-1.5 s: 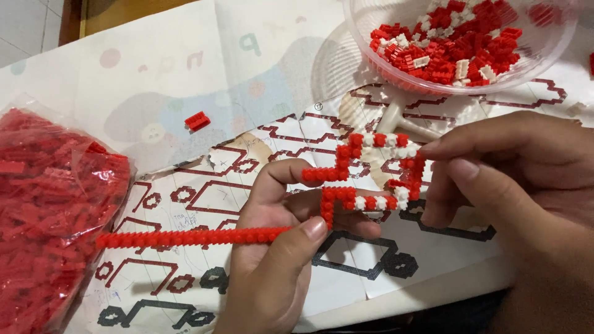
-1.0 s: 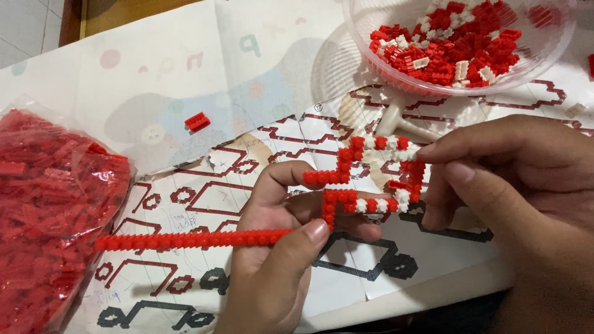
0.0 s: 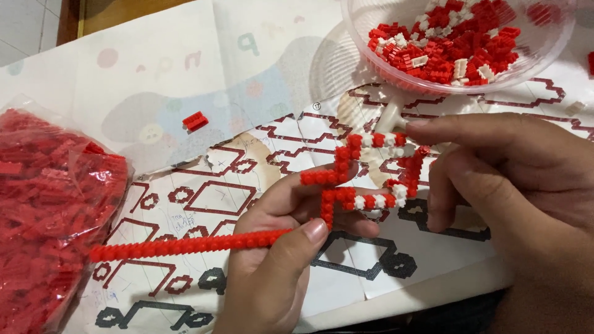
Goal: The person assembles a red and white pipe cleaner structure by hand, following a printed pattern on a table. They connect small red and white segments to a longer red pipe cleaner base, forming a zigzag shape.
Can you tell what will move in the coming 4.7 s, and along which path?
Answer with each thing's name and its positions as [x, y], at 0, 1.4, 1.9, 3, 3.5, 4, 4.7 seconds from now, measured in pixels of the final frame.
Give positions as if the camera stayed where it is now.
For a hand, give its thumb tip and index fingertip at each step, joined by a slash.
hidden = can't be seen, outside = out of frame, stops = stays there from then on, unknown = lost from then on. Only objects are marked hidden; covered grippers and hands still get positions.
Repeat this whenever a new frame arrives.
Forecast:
short stepped red block segment: [338, 171] [343, 174] [351, 181] stops
left hand: [324, 220]/[344, 177] [325, 223]/[336, 176] [332, 229]/[343, 185] [330, 223]/[339, 182] [331, 225]/[342, 185] stops
right hand: [454, 161]/[415, 125] [457, 159]/[415, 128] [461, 154]/[416, 144] [452, 157]/[406, 140] [450, 155]/[408, 146] [453, 161]/[405, 140] [448, 161]/[406, 145]

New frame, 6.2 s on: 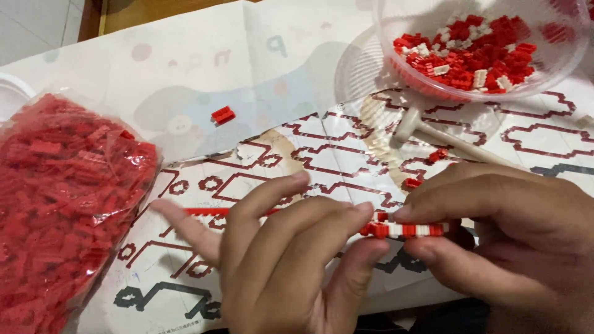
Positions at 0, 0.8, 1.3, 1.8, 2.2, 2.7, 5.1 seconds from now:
red and white block structure with long red stem: [376, 223] [372, 246] [348, 210] [316, 180] [320, 178] [316, 222] [350, 199]
short stepped red block segment: [373, 229] [369, 250] [349, 237] [360, 230] [365, 239] [359, 251] [295, 217]
left hand: [380, 233]/[373, 214] [377, 262]/[371, 250] [356, 247]/[351, 215] [356, 231]/[348, 270] [351, 246]/[324, 310] [358, 246]/[306, 287] [284, 233]/[276, 192]
right hand: [410, 248]/[405, 210] [390, 256]/[382, 221] [412, 203]/[433, 154] [375, 226]/[368, 215] [388, 234]/[376, 221] [401, 230]/[369, 236] [586, 177]/[586, 147]

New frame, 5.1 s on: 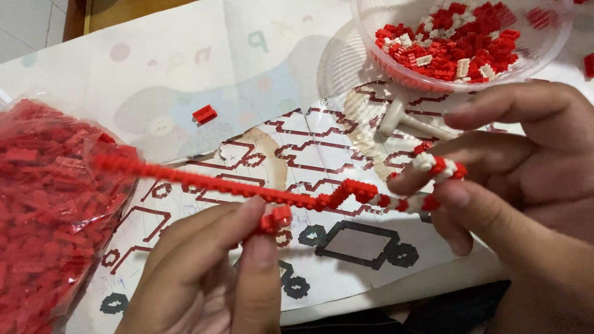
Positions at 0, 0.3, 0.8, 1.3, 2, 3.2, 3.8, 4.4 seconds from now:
red and white block structure with long red stem: [329, 200] [342, 179] [361, 169] [355, 176] [339, 183] [318, 202] stops
short stepped red block segment: [274, 221] [297, 230] [331, 214] [337, 207] [354, 206] [377, 248] [339, 220] [342, 230]
left hand: [263, 238]/[254, 195] [279, 238]/[278, 209] [324, 225]/[315, 192] [331, 218]/[322, 184] [351, 210]/[340, 180] [371, 263]/[362, 237] [338, 223]/[332, 214] [336, 228]/[332, 215]
right hand: [572, 168]/[572, 137] [465, 155]/[468, 128] [433, 148]/[438, 125] [431, 150]/[432, 124] [412, 161]/[410, 138] [503, 214]/[496, 191] [345, 220]/[339, 203] [347, 224]/[346, 224]

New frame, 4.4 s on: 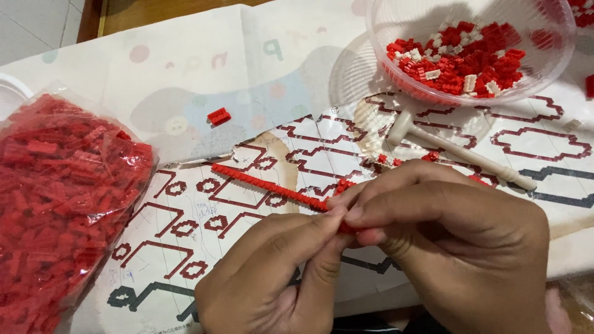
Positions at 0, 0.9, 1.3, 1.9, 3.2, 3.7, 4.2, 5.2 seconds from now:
red and white block structure with long red stem: [326, 204] [326, 204] [326, 204] [352, 185] [337, 184] stops
short stepped red block segment: [351, 227] [320, 211] [317, 188] [372, 223] [372, 221] [359, 224] [375, 306] [349, 227]
small red block piece: hidden hidden hidden hidden hidden [379, 212] [403, 200] [403, 208]
left hand: [346, 224]/[342, 212] [331, 221]/[301, 182] [320, 201]/[303, 181] [373, 238]/[375, 222] [369, 233]/[366, 212] [366, 235]/[356, 219] [368, 304]/[382, 284] [330, 204]/[350, 163]
right hand: [355, 222]/[354, 221] [453, 154]/[450, 148] [431, 169]/[429, 140] [398, 181]/[422, 135] [398, 185]/[414, 130] [383, 216]/[383, 196] [407, 195]/[413, 183] [443, 182]/[449, 165]

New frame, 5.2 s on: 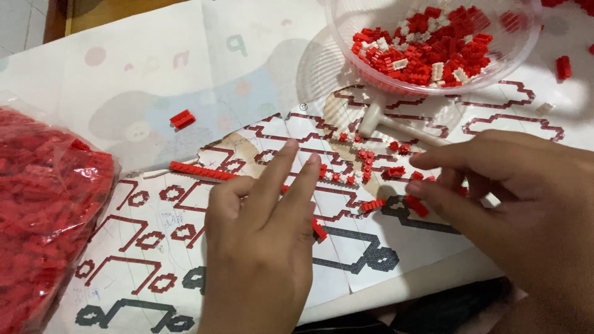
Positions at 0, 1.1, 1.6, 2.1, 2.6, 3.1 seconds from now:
red and white block structure with long red stem: [302, 184] [286, 172] [158, 200] [172, 188] [223, 180] [257, 165]
small red block piece: [372, 205] hidden [372, 204] [377, 191] [381, 179] [381, 179]
left hand: [295, 206]/[312, 162] [261, 268]/[195, 202] [225, 202]/[243, 190] [288, 213]/[253, 190] [312, 221]/[293, 178] [309, 235]/[312, 191]
right hand: [411, 176]/[416, 158] [412, 171]/[397, 150] [376, 213]/[375, 191] [311, 223]/[323, 215] [423, 166]/[418, 144] [403, 154]/[402, 135]

